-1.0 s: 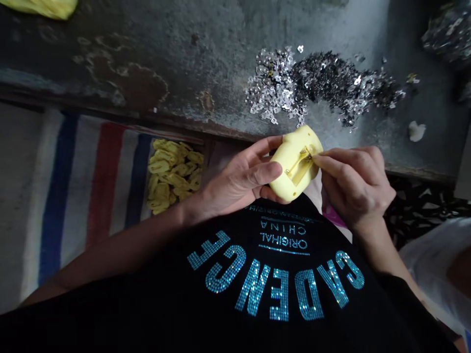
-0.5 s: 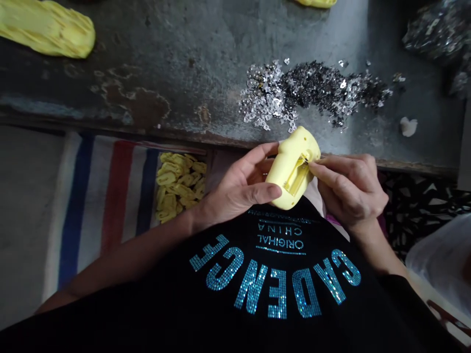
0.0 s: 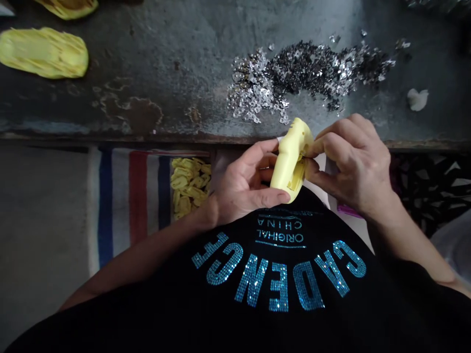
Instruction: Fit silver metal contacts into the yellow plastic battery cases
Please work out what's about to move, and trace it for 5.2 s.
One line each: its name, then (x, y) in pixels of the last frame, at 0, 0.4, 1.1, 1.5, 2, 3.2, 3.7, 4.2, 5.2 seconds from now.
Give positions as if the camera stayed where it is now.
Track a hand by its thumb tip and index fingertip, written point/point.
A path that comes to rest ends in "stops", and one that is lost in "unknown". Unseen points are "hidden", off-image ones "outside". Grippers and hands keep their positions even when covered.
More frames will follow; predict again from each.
yellow plastic battery case: (291, 161) (293, 164) (290, 161) (290, 161) (295, 161) (236, 169) hidden hidden hidden
yellow plastic battery case: outside outside outside outside outside outside outside (235, 97) (282, 184)
left hand: (289, 199)/(284, 144) (282, 196)/(288, 147) (278, 179)/(284, 144) (282, 190)/(284, 146) (294, 203)/(293, 147) (232, 220)/(221, 165) unknown
right hand: (306, 155)/(308, 160) (310, 157)/(305, 156) (319, 158)/(310, 158) (315, 165)/(301, 161) (302, 161)/(301, 131) (265, 153)/(261, 112) outside (251, 108)/(254, 92) (339, 114)/(334, 112)

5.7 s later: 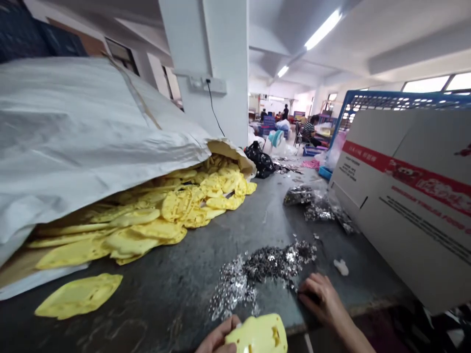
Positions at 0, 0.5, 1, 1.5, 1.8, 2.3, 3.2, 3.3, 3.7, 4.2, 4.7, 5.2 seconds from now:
small silver metal contact: (296, 290) (287, 314) (281, 346) (287, 341) (291, 339) (288, 342) outside hidden hidden hidden hidden hidden
right hand: (301, 295)/(302, 299) (291, 312)/(293, 316) outside outside (297, 352)/(292, 349) (297, 351)/(286, 348) outside/(287, 327) outside/(285, 331) outside/(290, 336) outside/(300, 338) outside (272, 328)/(271, 325)

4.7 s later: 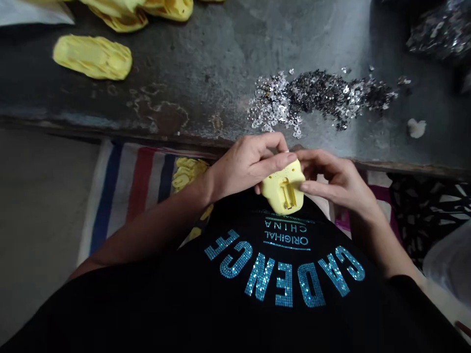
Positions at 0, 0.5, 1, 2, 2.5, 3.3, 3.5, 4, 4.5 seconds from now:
yellow plastic battery case: (284, 186) (252, 167) (253, 162) (281, 176) (282, 179) (284, 182) (286, 182) (297, 179) (321, 185)
small silver metal contact: hidden hidden (305, 142) (295, 164) (293, 168) (292, 170) (297, 171) hidden hidden
left hand: (295, 153)/(286, 161) (251, 161)/(257, 153) (253, 155)/(256, 153) (280, 159)/(292, 155) (284, 160)/(297, 156) (284, 160)/(297, 159) (288, 164)/(302, 159) (308, 184)/(305, 153) (317, 221)/(316, 196)
right hand: (297, 193)/(296, 165) (309, 149)/(308, 147) (307, 141)/(308, 145) (298, 163)/(297, 169) (295, 166)/(297, 172) (306, 179)/(289, 174) (309, 176)/(300, 169) (300, 175)/(302, 150) (322, 187)/(339, 150)

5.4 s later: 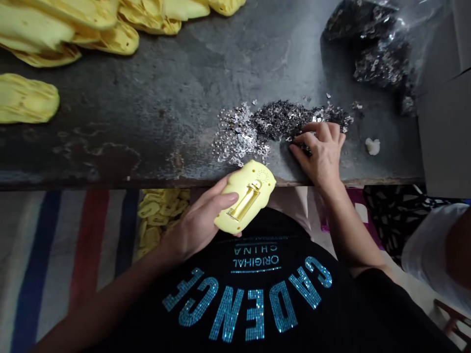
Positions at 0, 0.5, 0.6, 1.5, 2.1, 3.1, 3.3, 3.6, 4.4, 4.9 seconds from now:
yellow plastic battery case: (245, 197) (244, 195) (243, 197) (240, 195) (243, 200) (252, 209) (252, 210) (253, 207) (294, 217) (199, 220)
small silver metal contact: (291, 142) (293, 164) (283, 161) (282, 160) (282, 164) (259, 199) (259, 201) (263, 198) hidden hidden
left hand: (245, 190)/(247, 174) (242, 191)/(249, 172) (240, 192)/(247, 172) (236, 187)/(248, 168) (240, 194)/(252, 174) (246, 198)/(264, 181) (246, 200)/(265, 183) (245, 198)/(262, 179) (294, 281)/(298, 207) (193, 268)/(185, 224)
right hand: (292, 145)/(294, 143) (298, 167)/(294, 166) (287, 164)/(283, 163) (284, 164)/(281, 160) (281, 170)/(282, 161) (268, 205)/(258, 205) (268, 207)/(259, 207) (277, 206)/(265, 207) (292, 213)/(303, 176) (247, 178)/(239, 147)

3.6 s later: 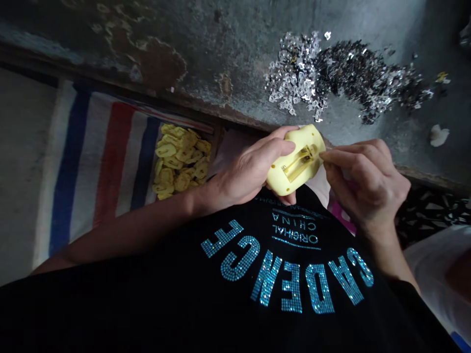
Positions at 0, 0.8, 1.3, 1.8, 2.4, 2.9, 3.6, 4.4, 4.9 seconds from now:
yellow plastic battery case: (296, 160) (348, 177) (238, 157) hidden hidden hidden hidden hidden hidden
yellow plastic battery case: hidden hidden hidden outside outside (317, 159) (252, 160) (307, 157) (320, 155)
small silver metal contact: hidden hidden hidden hidden hidden hidden (358, 120) (365, 133) (368, 138)
left hand: (297, 144)/(310, 133) (340, 235)/(354, 169) (227, 200)/(221, 157) (166, 162)/(171, 154) (219, 49)/(218, 35) (321, 163)/(315, 148) (261, 152)/(264, 141) (310, 137)/(292, 137) (319, 148)/(295, 147)
right hand: (326, 163)/(317, 159) (343, 174)/(371, 136) (307, 121)/(314, 75) outside outside/(341, 0) (357, 166)/(338, 168) (363, 126)/(357, 127) (368, 139)/(364, 133) (366, 144)/(365, 146)

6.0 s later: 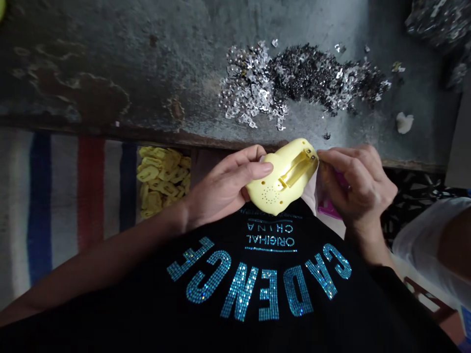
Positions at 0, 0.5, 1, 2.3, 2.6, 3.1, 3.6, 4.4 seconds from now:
yellow plastic battery case: (283, 176) (281, 178) (288, 177) (306, 185) (266, 172) (229, 173) (226, 169) (250, 174)
small silver metal contact: (309, 153) (306, 155) (310, 164) hidden hidden hidden hidden hidden
small silver metal contact: hidden hidden hidden hidden hidden hidden (283, 126) (301, 138)
left hand: (282, 166)/(260, 170) (281, 166)/(261, 172) (294, 180)/(270, 180) (297, 238)/(299, 159) (269, 164)/(257, 168) (220, 159)/(224, 137) (225, 150)/(228, 138) (251, 158)/(254, 144)
right hand: (321, 168)/(311, 156) (318, 167)/(303, 155) (307, 170)/(307, 149) (315, 176)/(328, 161) (291, 196)/(296, 147) (281, 157)/(283, 143) (285, 128)/(287, 136) (311, 138)/(308, 139)

